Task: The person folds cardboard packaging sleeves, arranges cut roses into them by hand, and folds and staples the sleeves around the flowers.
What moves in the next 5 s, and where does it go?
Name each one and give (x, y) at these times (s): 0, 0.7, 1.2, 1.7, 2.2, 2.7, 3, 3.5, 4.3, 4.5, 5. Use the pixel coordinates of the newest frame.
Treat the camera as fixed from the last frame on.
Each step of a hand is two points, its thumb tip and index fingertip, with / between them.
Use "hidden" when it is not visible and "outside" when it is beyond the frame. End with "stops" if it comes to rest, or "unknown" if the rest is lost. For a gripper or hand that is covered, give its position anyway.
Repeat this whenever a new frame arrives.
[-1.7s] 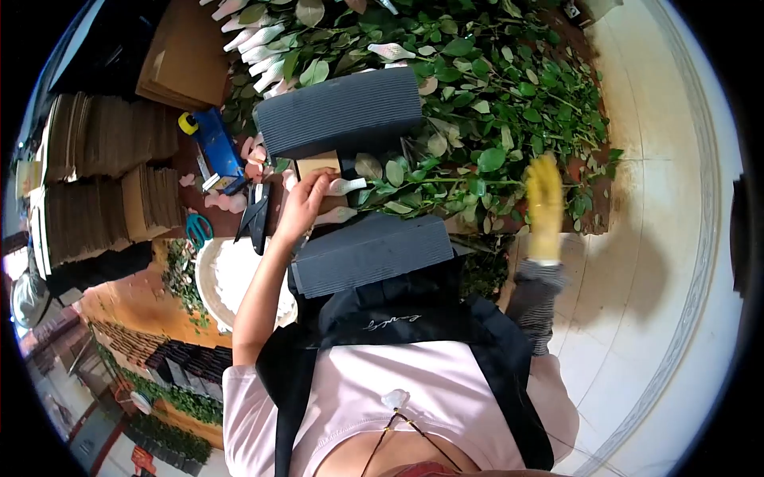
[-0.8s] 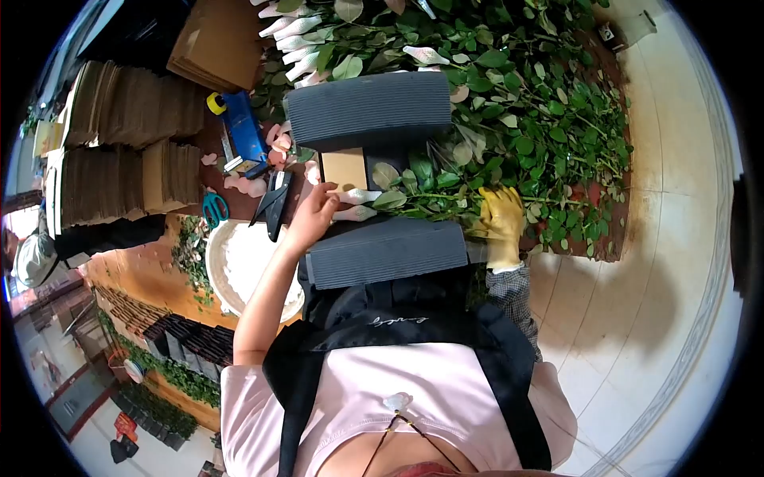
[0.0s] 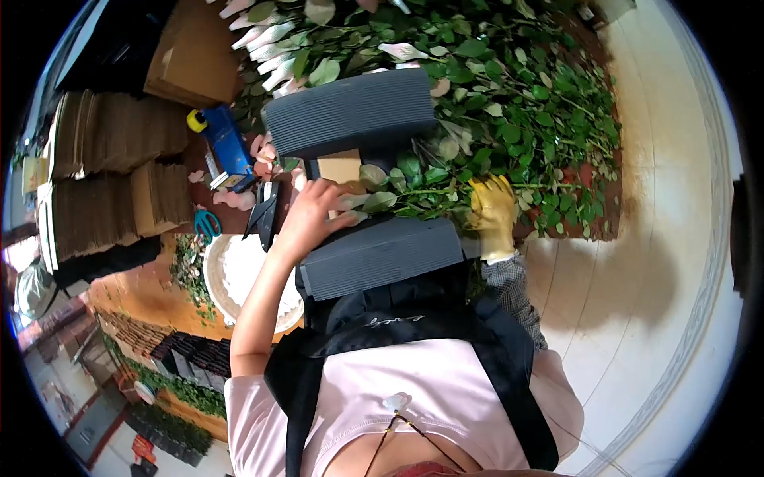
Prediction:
pink rose with leafy stem: hidden (494, 100) (507, 87) (446, 183) (436, 180) stops
pink rose with leafy stem: hidden hidden hidden hidden hidden (502, 61) (430, 172) (435, 165) stops
pink rose with leafy stem: hidden hidden hidden hidden hidden hidden hidden hidden (489, 65) (526, 46) (430, 148)
right hand: (471, 196)/(471, 180) (518, 129)/(521, 111) (594, 138)/(590, 117) (506, 194)/(498, 187) (525, 103)/(529, 84) (570, 92)/(563, 77) (464, 169)/(470, 178) (482, 154)/(484, 148) (528, 57)/(523, 53) (595, 79)/(588, 56) (472, 171)/(462, 156)

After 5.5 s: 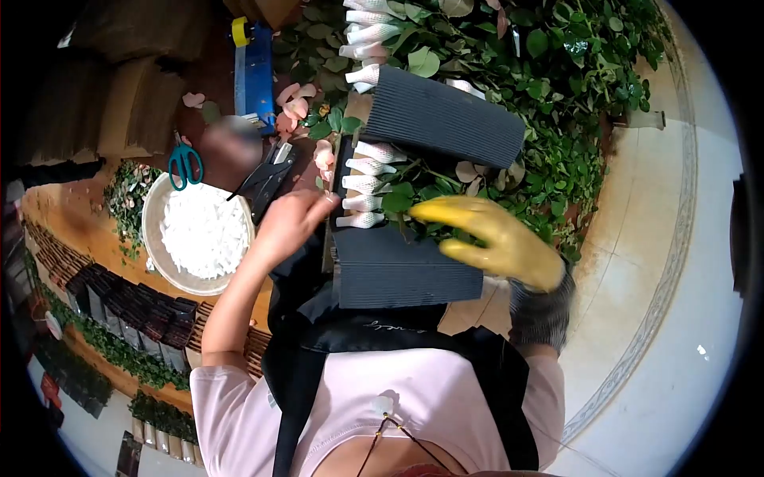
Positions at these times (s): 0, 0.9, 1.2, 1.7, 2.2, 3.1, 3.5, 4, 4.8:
bunch of white mesh bud sleeves: (361, 204) (359, 204) (292, 205) (281, 169) (357, 171) (321, 178) (222, 235) hidden hidden
left hand: (334, 201)/(324, 208) (357, 211)/(345, 208) (302, 192)/(295, 194) (278, 167)/(274, 169) (358, 165)/(352, 166) (342, 173)/(325, 177) (219, 230)/(212, 234) (250, 211)/(251, 211) (333, 197)/(337, 187)
right hand: (447, 244)/(426, 212) (392, 207)/(396, 202) (382, 208)/(383, 198) (399, 198)/(401, 182) (399, 182)/(407, 183) (399, 163)/(406, 157) (406, 166)/(409, 159) (409, 178)/(415, 171) (379, 228)/(386, 187)

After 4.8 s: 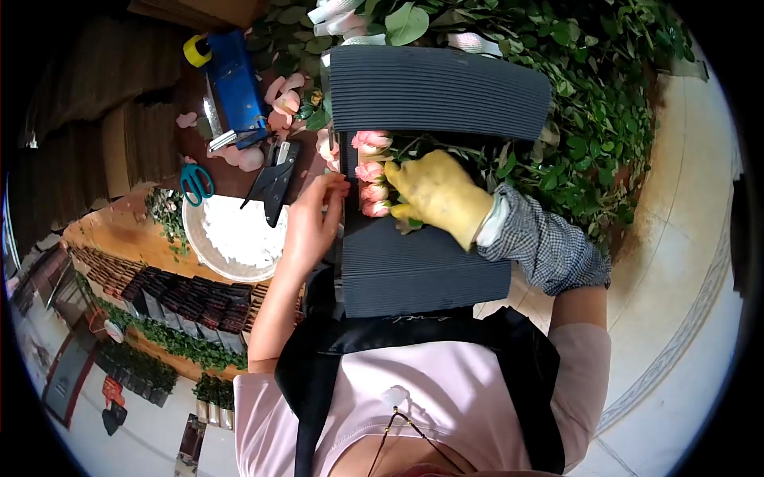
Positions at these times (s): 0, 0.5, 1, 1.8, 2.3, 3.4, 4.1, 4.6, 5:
pink rose with leafy stem: (451, 155) (451, 155) (455, 163) (448, 154) (451, 150) (475, 161) (475, 161) (475, 161) hidden
pink rose with leafy stem: (454, 145) (454, 145) (454, 145) (449, 140) (453, 135) (477, 146) (477, 146) (477, 146) hidden
black corrugated cardboard sheet: hidden hidden hidden hidden hidden hidden hidden outside (454, 57)
left hand: (337, 193)/(341, 181) (377, 198)/(377, 166) (372, 193)/(369, 174) (380, 164)/(361, 144) (362, 177)/(366, 188) (375, 182)/(376, 179) (395, 185)/(384, 179) (353, 215)/(370, 202) (362, 206)/(351, 214)
right hand: (396, 217)/(399, 170) (400, 190)/(402, 159) (400, 171)/(402, 146) (393, 164)/(380, 134) (398, 161)/(386, 137) (396, 192)/(389, 171) unknown

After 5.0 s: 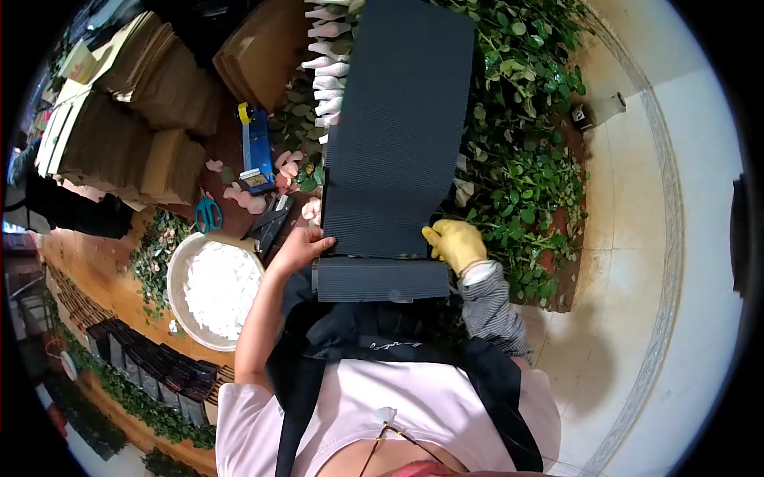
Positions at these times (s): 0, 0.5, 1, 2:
black corrugated cardboard sheet: (396, 137) (382, 159) (383, 159) (377, 169)
small brown cardboard piece: (162, 163) (162, 163) (162, 163) (166, 148)
left hand: (335, 240)/(326, 249) (328, 247)/(315, 247) (369, 175)/(363, 170) (172, 165)/(142, 147)
right hand: (425, 229)/(435, 241) (366, 238)/(347, 203) (364, 233)/(346, 203) (366, 239)/(348, 201)

